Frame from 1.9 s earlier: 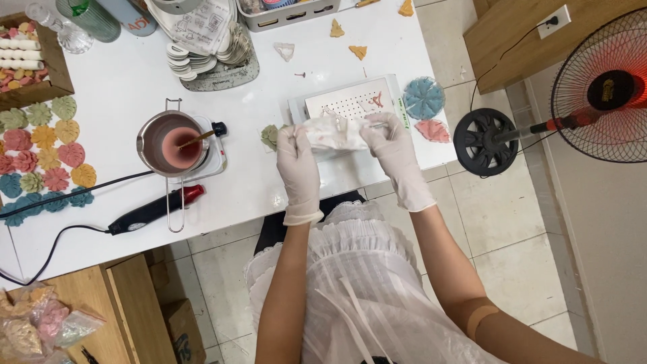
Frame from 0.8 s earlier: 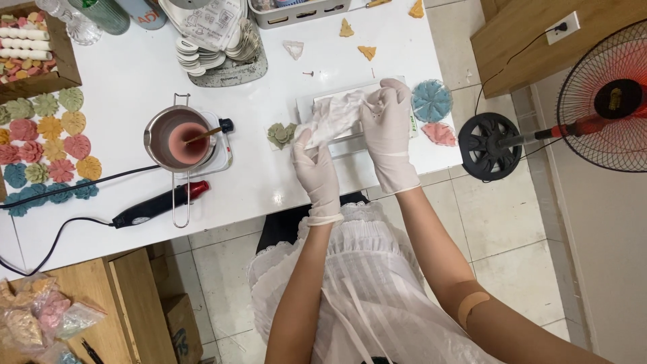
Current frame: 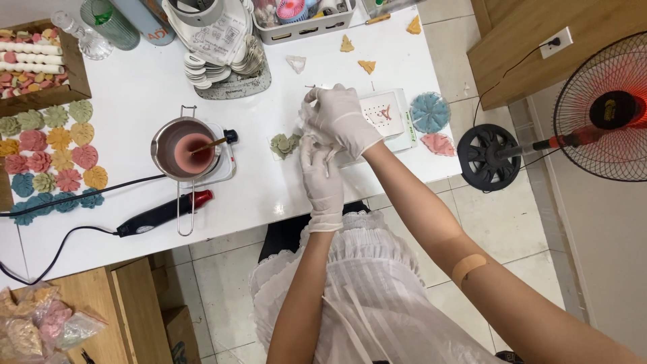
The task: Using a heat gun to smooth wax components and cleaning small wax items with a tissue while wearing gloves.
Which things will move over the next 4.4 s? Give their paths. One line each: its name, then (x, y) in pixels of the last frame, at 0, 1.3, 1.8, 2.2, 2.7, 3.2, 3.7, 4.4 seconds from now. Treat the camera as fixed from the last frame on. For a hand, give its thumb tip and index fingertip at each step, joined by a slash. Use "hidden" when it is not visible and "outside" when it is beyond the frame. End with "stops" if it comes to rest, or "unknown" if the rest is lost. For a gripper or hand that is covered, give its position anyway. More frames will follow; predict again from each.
white tissue: (311, 123) (323, 124) (311, 105) (274, 187) (261, 208) (253, 220) (257, 239) (296, 246)
left hand: (332, 157)/(332, 150) (330, 143)/(328, 129) (329, 112)/(289, 79) (224, 211)/(282, 138) (203, 217)/(253, 172) (242, 196)/(254, 179) (198, 231)/(257, 149) (219, 274)/(300, 195)
right hand: (306, 115)/(310, 99) (336, 142)/(335, 123) (318, 139)/(323, 121) (297, 223)/(303, 182) (278, 235)/(320, 177) (294, 237)/(299, 231) (285, 245)/(294, 254) (311, 218)/(323, 214)

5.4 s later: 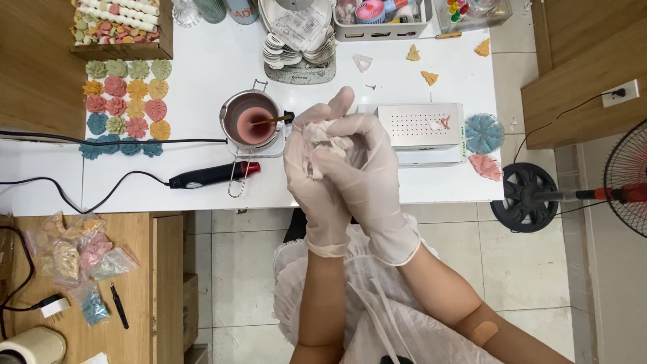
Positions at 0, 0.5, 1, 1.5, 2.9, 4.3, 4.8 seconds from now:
white tissue: (329, 145) (328, 141) (338, 142) (333, 153) (355, 153) (351, 154) (351, 148)
left hand: (300, 131)/(324, 112) (300, 129)/(329, 112) (317, 129)/(342, 120) (306, 135)/(342, 126) (328, 131)/(363, 132) (323, 132)/(354, 146) (280, 118)/(341, 88)
right hand: (318, 159)/(335, 135) (326, 139)/(342, 131) (332, 135)/(348, 134) (331, 136)/(351, 141) (357, 143)/(377, 143) (357, 152)/(372, 150) (389, 143)/(396, 127)

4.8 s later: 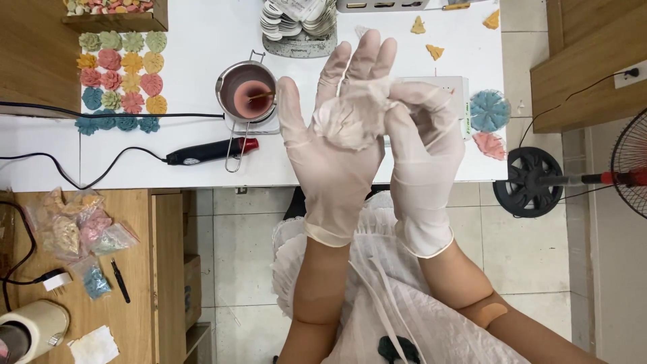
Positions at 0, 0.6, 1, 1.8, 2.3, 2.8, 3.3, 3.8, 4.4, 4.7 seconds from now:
white tissue: (354, 116) (374, 99) (379, 106) (448, 107) (382, 114) (386, 128) (402, 100) (412, 100) (395, 109) (404, 88)
clear plastic mold with triangular cavity: hidden hidden hidden (346, 100) (341, 101) hidden hidden hidden hidden (364, 96)
left hand: (279, 81)/(345, 49) (350, 88)/(361, 60) (363, 90)/(374, 66) (313, 77)/(346, 58) (305, 87)/(328, 51) (347, 88)/(383, 61) (362, 92)/(379, 58) (382, 116)/(366, 87) (339, 88)/(381, 73) (327, 94)/(368, 61)
right hand: (394, 112)/(403, 94) (373, 108)/(375, 82) (383, 103)/(382, 97) (483, 66)/(488, 52) (378, 107)/(383, 90) (358, 115)/(377, 114) (385, 89)/(405, 75) (392, 84)/(401, 89) (374, 96)/(403, 80) (387, 76)/(402, 70)

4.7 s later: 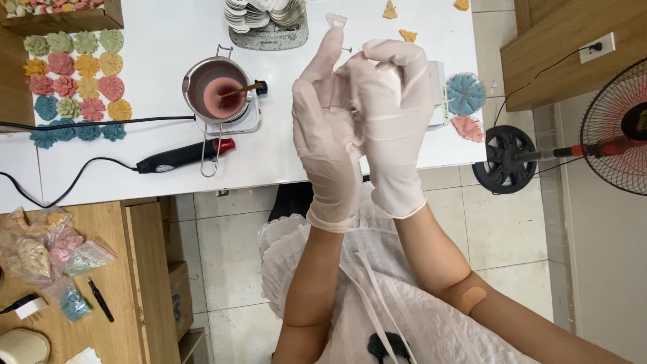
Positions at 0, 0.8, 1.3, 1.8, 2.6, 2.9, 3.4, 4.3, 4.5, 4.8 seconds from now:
white tissue: (378, 81) (381, 82) (369, 96) (341, 107) (352, 105) (364, 105) (348, 112) (350, 79) (331, 99) (350, 84)
clear plastic mold with triangular cavity: (336, 93) (324, 89) (308, 90) (314, 87) (309, 89) (302, 91) (302, 92) (310, 98) (312, 97) (315, 95)
left hand: (296, 93)/(338, 54) (277, 89)/(323, 57) (316, 81)/(337, 67) (279, 82)/(324, 62) (270, 75)/(287, 37) (263, 79)/(294, 47) (267, 82)/(279, 52) (284, 85)/(292, 53) (283, 86)/(288, 56) (290, 88)/(297, 57)
right hand: (359, 69)/(374, 62) (369, 58)/(362, 68) (339, 80)/(356, 89) (317, 98)/(334, 97) (373, 69)/(369, 52) (363, 74)/(373, 78) (355, 105)/(353, 90) (352, 58)/(354, 64) (311, 99)/(334, 93) (336, 75)/(351, 78)

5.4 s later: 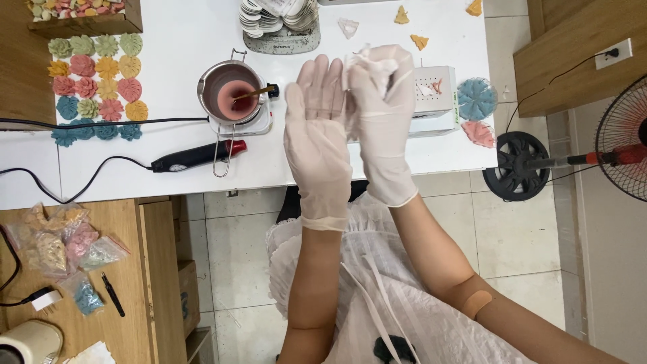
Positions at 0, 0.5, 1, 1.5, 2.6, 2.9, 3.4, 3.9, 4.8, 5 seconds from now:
white tissue: (370, 76) (357, 106) (372, 89) (352, 110) (378, 105) (381, 106) (396, 101) (390, 102) (404, 148) hidden
clear plastic mold with triangular cavity: (322, 103) (321, 100) (320, 96) (320, 87) (334, 91) (338, 92) (308, 95) (301, 98) (350, 137) (374, 149)
left hand: (287, 94)/(312, 60) (314, 84)/(313, 54) (279, 86)/(319, 49) (288, 87)/(321, 60) (301, 85)/(342, 80) (294, 86)/(320, 46) (276, 92)/(294, 57) (287, 105)/(298, 81) (332, 93)/(363, 103) (362, 114)/(373, 125)
right hand: (358, 71)/(371, 67) (333, 104)/(350, 99) (382, 72)/(391, 71) (323, 106)/(346, 103) (349, 94)/(374, 93) (396, 86)/(394, 97) (408, 85)/(414, 77) (392, 89)/(403, 79) (371, 160)/(395, 101) (371, 167)/(386, 124)

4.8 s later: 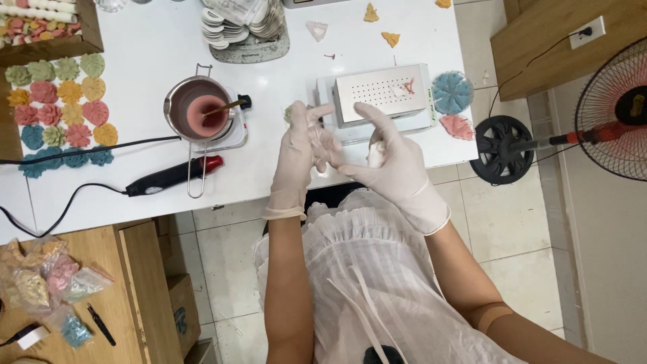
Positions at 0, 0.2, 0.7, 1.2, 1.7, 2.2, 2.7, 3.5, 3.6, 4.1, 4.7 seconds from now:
white tissue: (376, 154) hidden hidden hidden (346, 45) (313, 33) stops
clear plastic mold with triangular cavity: (323, 144) (349, 153) (367, 100) (371, 94) stops
small dark pin-shaped piece: (330, 56) (330, 56) (330, 56) (330, 56) (330, 56) (330, 56) (348, 55) (399, 54) (398, 65) (375, 85) (362, 125)
left hand: (295, 104)/(332, 108) (332, 121)/(346, 128) (313, 127)/(305, 120) (296, 147)/(293, 145) (296, 161)/(290, 158) (290, 159)/(286, 158) (286, 160)/(284, 160) (307, 170)/(308, 163) (309, 176)/(309, 169) (303, 188)/(304, 180) (363, 154)/(352, 124)
right hand: (341, 170)/(360, 108) (344, 175)/(356, 129) (368, 116)/(377, 81) (418, 23)/outside (337, 17)/(335, 25) (311, 21)/(312, 2) (336, 59)/(339, 51) (404, 53)/(408, 49) (402, 65)/(407, 63) (380, 84)/(379, 80) (373, 127)/(369, 115)

